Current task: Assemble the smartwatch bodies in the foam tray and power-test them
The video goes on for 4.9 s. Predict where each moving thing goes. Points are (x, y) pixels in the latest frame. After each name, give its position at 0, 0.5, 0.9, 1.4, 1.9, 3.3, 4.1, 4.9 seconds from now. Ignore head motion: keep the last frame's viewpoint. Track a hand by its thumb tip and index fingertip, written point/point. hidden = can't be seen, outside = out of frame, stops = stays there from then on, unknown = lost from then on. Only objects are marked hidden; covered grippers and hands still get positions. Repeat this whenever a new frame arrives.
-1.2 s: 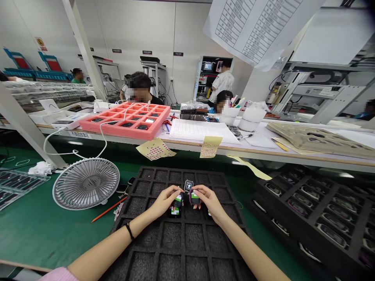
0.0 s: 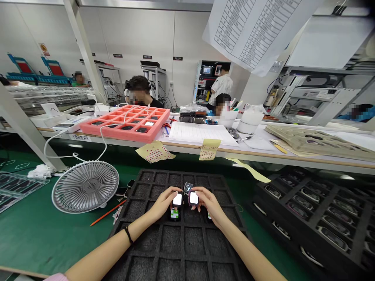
left hand: (179, 193)/(181, 192) (182, 198)/(180, 186) (180, 192)/(181, 192) (183, 202)/(181, 190) (180, 192)/(180, 195) (180, 195)/(180, 187) (177, 189)/(180, 190) (179, 192)/(179, 186)
right hand: (196, 192)/(191, 191) (192, 197)/(191, 186) (196, 191)/(192, 190) (191, 199)/(192, 189) (196, 191)/(195, 192) (191, 200)/(193, 189) stops

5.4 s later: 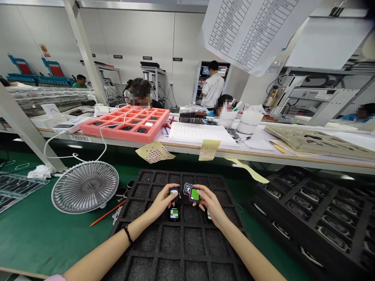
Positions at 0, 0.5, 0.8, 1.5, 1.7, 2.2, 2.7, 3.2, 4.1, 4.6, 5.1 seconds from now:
black smartwatch body: (174, 194) (174, 194) (176, 195) (181, 200) (182, 202) (183, 209) (183, 209) (183, 210) stops
pink smartwatch body: (195, 195) (196, 194) (195, 194) (190, 199) (187, 202) (189, 206) (189, 207) (190, 208) (191, 211) stops
right hand: (198, 190)/(193, 188) (194, 196)/(193, 187) (198, 190)/(193, 187) (194, 193)/(187, 190) (188, 200)/(187, 186) (188, 208)/(185, 187) (190, 212)/(186, 185) (189, 212)/(184, 186) (191, 212)/(186, 186) (191, 213)/(186, 186) (189, 215)/(185, 187)

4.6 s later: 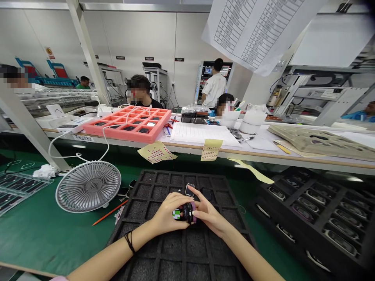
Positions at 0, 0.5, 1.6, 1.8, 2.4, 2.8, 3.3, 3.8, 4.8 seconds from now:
black smartwatch body: (186, 212) (187, 212) (164, 185) stops
pink smartwatch body: (193, 212) (193, 212) (176, 194) (176, 194) (176, 194) (176, 194) hidden hidden hidden
black smartwatch body: (176, 214) (176, 214) (176, 214) (176, 214) (175, 215) (177, 213) (176, 193) (178, 195) (178, 197)
black smartwatch body: (213, 217) (213, 217) (213, 217) (213, 217) (209, 217) (207, 208) (190, 193) (191, 196) (190, 196)
left hand: (186, 219)/(194, 201) (186, 220)/(195, 202) (168, 191)/(165, 179) (172, 194)/(168, 185) (173, 221)/(177, 209) (176, 220)/(176, 205) (181, 198)/(178, 187) (178, 190)/(181, 189) (177, 190)/(181, 190)
right hand: (193, 213)/(188, 186) (191, 216)/(187, 187) (211, 198)/(213, 183) (217, 204)/(216, 189) (209, 206)/(204, 198) (206, 196)/(201, 193) (189, 196)/(188, 185) (194, 190)/(189, 189) (191, 196)/(188, 190)

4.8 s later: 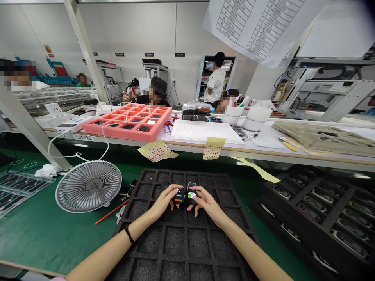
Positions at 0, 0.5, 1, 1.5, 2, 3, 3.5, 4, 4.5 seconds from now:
left hand: (179, 190)/(183, 189) (179, 190)/(183, 189) (178, 189)/(182, 188) (182, 195)/(182, 187) (183, 197)/(182, 187) (180, 193)/(182, 187) (179, 191)/(182, 187) (179, 191)/(182, 188) (182, 195)/(181, 187)

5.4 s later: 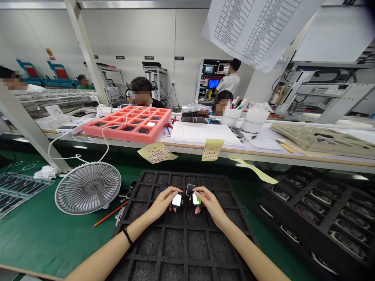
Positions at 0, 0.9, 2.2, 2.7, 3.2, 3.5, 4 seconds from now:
left hand: (178, 191)/(182, 193) (180, 192)/(180, 194) (182, 199)/(181, 190) (178, 192)/(181, 189) (181, 198)/(180, 187) stops

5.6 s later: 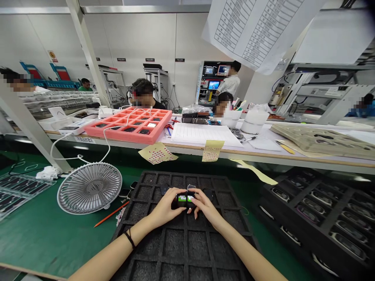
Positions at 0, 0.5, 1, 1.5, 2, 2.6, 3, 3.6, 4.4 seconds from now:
black smartwatch body: (182, 201) (183, 207) (184, 211) (185, 212) (186, 215) (181, 209) (179, 214) stops
black smartwatch body: (191, 201) (189, 204) (191, 209) (192, 209) (193, 212) (197, 207) (197, 209) hidden hidden
left hand: (184, 208)/(187, 193) (184, 210)/(187, 197) (188, 217)/(189, 201) (191, 221)/(190, 202) (192, 223)/(192, 204) (187, 223)/(184, 205) (173, 197)/(174, 186) (168, 193)/(169, 193) (163, 199)/(172, 189)
right hand: (191, 198)/(188, 190) (186, 208)/(184, 192) (191, 211)/(182, 203) (190, 215)/(182, 201) (190, 219)/(183, 204) (192, 198)/(187, 194) (189, 205)/(184, 200) (187, 204)/(184, 189) (185, 212)/(181, 196)

